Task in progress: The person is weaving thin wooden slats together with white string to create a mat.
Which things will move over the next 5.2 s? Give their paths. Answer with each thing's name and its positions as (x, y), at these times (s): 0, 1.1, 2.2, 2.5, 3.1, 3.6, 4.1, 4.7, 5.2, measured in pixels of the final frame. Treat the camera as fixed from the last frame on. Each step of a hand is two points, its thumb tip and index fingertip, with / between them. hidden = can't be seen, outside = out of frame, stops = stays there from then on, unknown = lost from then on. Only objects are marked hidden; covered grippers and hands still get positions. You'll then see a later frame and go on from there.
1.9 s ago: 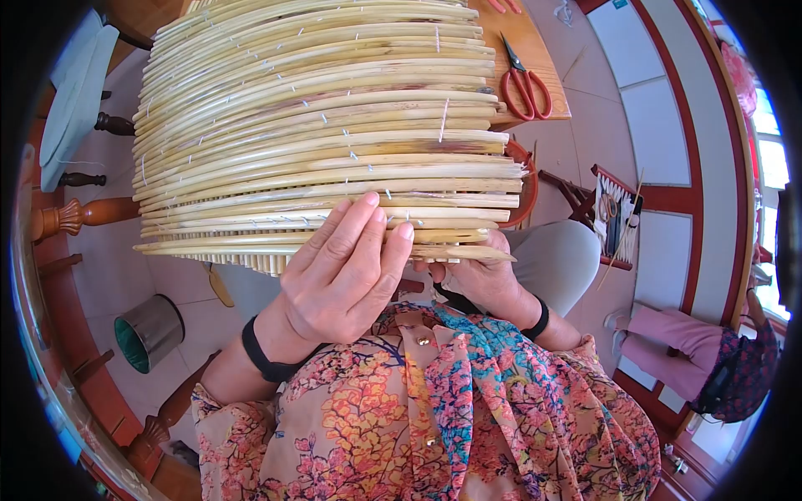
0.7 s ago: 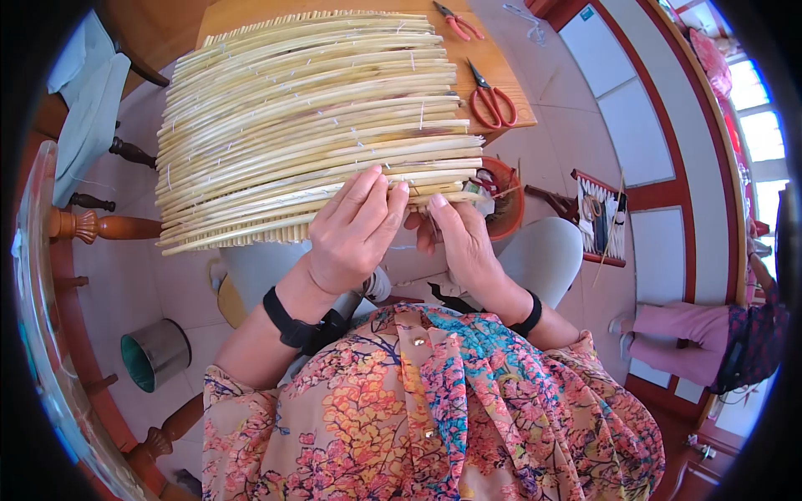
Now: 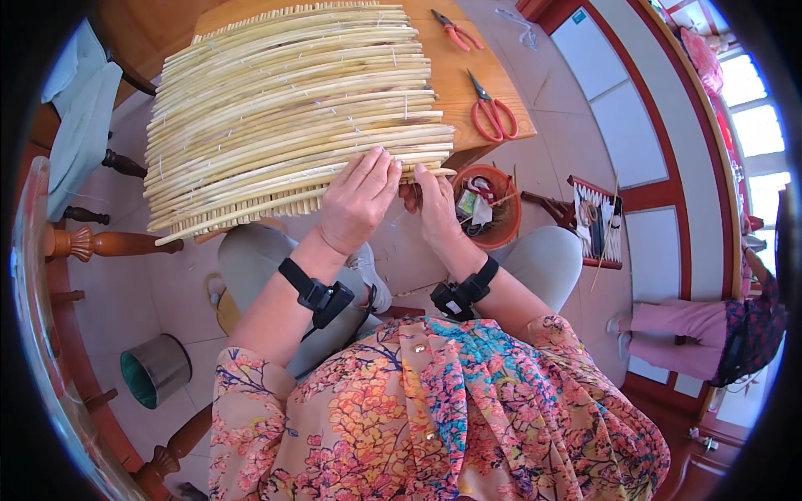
woven wooden slat mat: (296, 113) (302, 117) outside outside outside outside outside outside outside
white string: hidden hidden (434, 205) (452, 198) (462, 150) (522, 253) (476, 35) (501, 152) (478, 143)
left hand: (384, 179)/(397, 161) (381, 182)/(393, 168) outside outside outside outside unknown
right hand: (419, 162)/(405, 173) (396, 185)/(394, 175) outside/(454, 1) outside outside/(464, 10) (537, 12)/(519, 46) (425, 265)/(453, 262) (659, 204)/(654, 198) (655, 277)/(654, 266)

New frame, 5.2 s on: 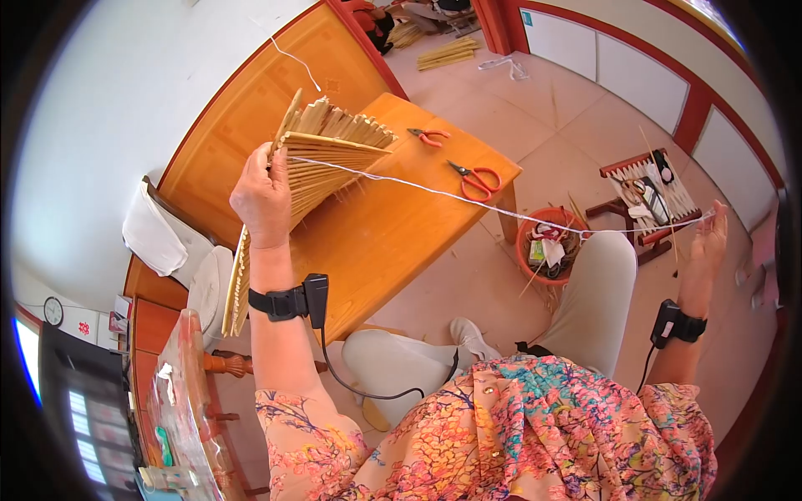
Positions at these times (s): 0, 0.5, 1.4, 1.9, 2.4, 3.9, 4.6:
woven wooden slat mat: (307, 169) (308, 178) (304, 181) (305, 184) (299, 183) (308, 170) (307, 173)
white string: (495, 209) (496, 227) (516, 254) (511, 272) (509, 274) (376, 222) (380, 227)
right hand: (716, 208)/(712, 197) (713, 277)/(710, 270) (726, 405)/(724, 404) unknown

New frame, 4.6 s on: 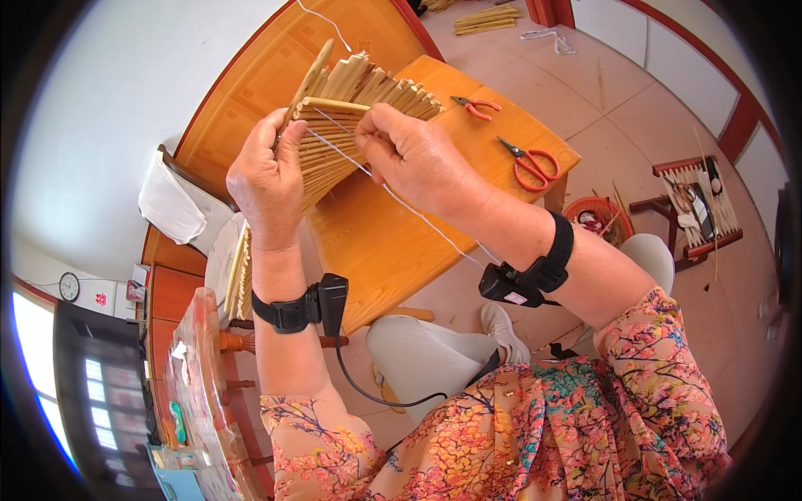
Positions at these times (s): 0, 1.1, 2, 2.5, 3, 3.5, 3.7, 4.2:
woven wooden slat mat: (326, 144) (323, 146) (325, 145) (320, 218) (343, 249) (355, 249) stops
white string: (414, 213) (416, 217) (419, 215) (397, 231) (432, 303) (432, 310) (435, 311) hidden
long metal needle: (336, 123) (335, 130) (337, 130) (392, 214) hidden hidden hidden hidden
left hand: (301, 116)/(292, 111) (303, 118)/(294, 114) (299, 122)/(293, 114) (359, 207)/(343, 194) (404, 277)/(381, 261) (407, 285)/(385, 268) (411, 287)/(389, 269) (411, 290)/(394, 272)
right hand: (363, 137)/(367, 139) (360, 139)/(363, 149) (358, 137)/(356, 150) (415, 225)/(410, 229) (445, 279)/(437, 278) (448, 288)/(443, 284) (450, 293)/(447, 293) (449, 300)/(449, 300)

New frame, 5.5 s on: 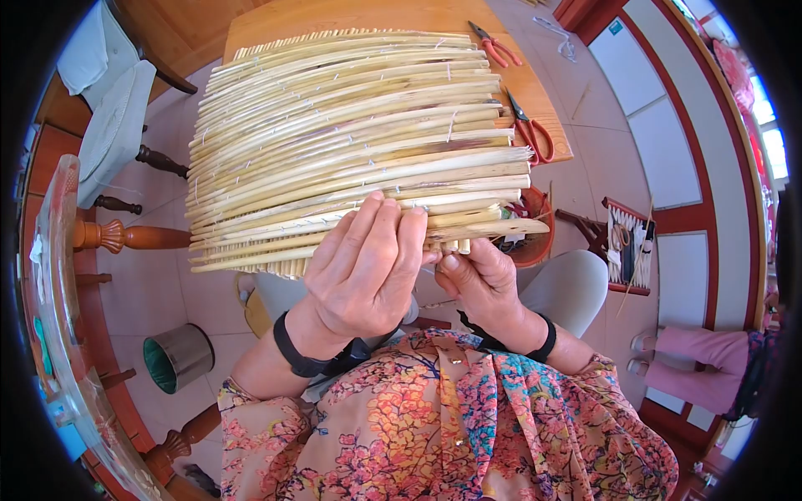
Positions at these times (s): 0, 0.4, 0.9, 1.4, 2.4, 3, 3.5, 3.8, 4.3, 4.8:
woven wooden slat mat: (351, 144) (353, 141) (347, 138) (351, 135) (354, 133) (355, 124) (356, 126) (361, 124) (356, 117) (349, 123)
white string: (432, 304) (435, 305) (440, 309) (445, 311) (447, 312) hidden hidden hidden (448, 246) (429, 246)
left hand: (429, 239)/(416, 208) (423, 233)/(419, 202) (421, 224)/(414, 191) (423, 217)/(420, 184) (438, 215)/(435, 181) (434, 209)/(449, 189) (428, 208)/(447, 190) (430, 209)/(445, 184) (424, 180)/(441, 146) (421, 182)/(440, 152)
right hand: (443, 255)/(433, 254) (445, 251)/(437, 253) (440, 238)/(433, 237) (441, 229)/(435, 233) (446, 219)/(445, 223) (437, 202)/(428, 207) (433, 201)/(424, 203) (436, 199)/(427, 201) (441, 183)/(432, 184) (438, 189)/(435, 196)

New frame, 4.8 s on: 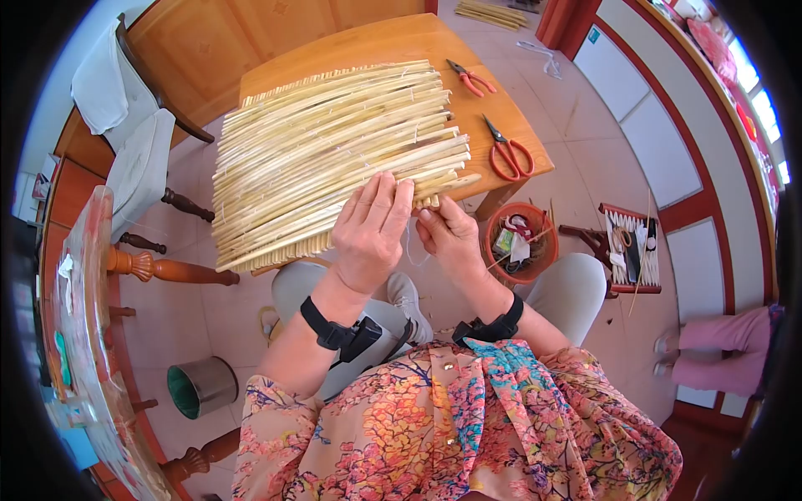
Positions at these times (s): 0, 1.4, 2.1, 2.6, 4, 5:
white string: (414, 257) hidden hidden hidden hidden (384, 266)
long metal needle: hidden hidden (455, 199) (451, 195) (422, 195) hidden
left hand: (396, 201)/(406, 174) (437, 217)/(446, 191) (436, 223)/(444, 199) (435, 221)/(442, 198) (410, 219)/(417, 200) (409, 219)/(418, 201)
right hand: (416, 207)/(414, 214) (463, 194)/(449, 201) (460, 200)/(452, 207) (456, 202)/(449, 213) (422, 198)/(427, 198) (495, 127)/(486, 139)

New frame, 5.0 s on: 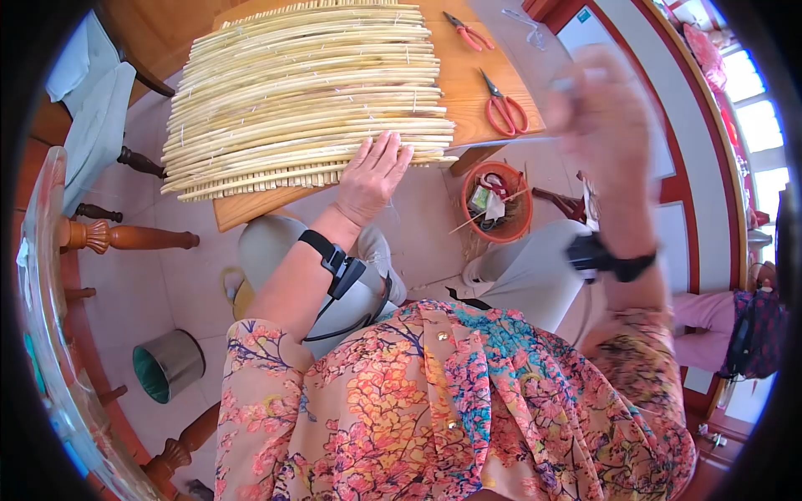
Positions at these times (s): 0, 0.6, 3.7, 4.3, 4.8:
white string: (393, 207) (447, 158) (457, 92) (448, 98) (450, 100)
right hand: (542, 64)/(527, 75) (627, 7)/outside (502, 15)/(498, 16) (453, 147)/(456, 139) (446, 139)/(448, 135)

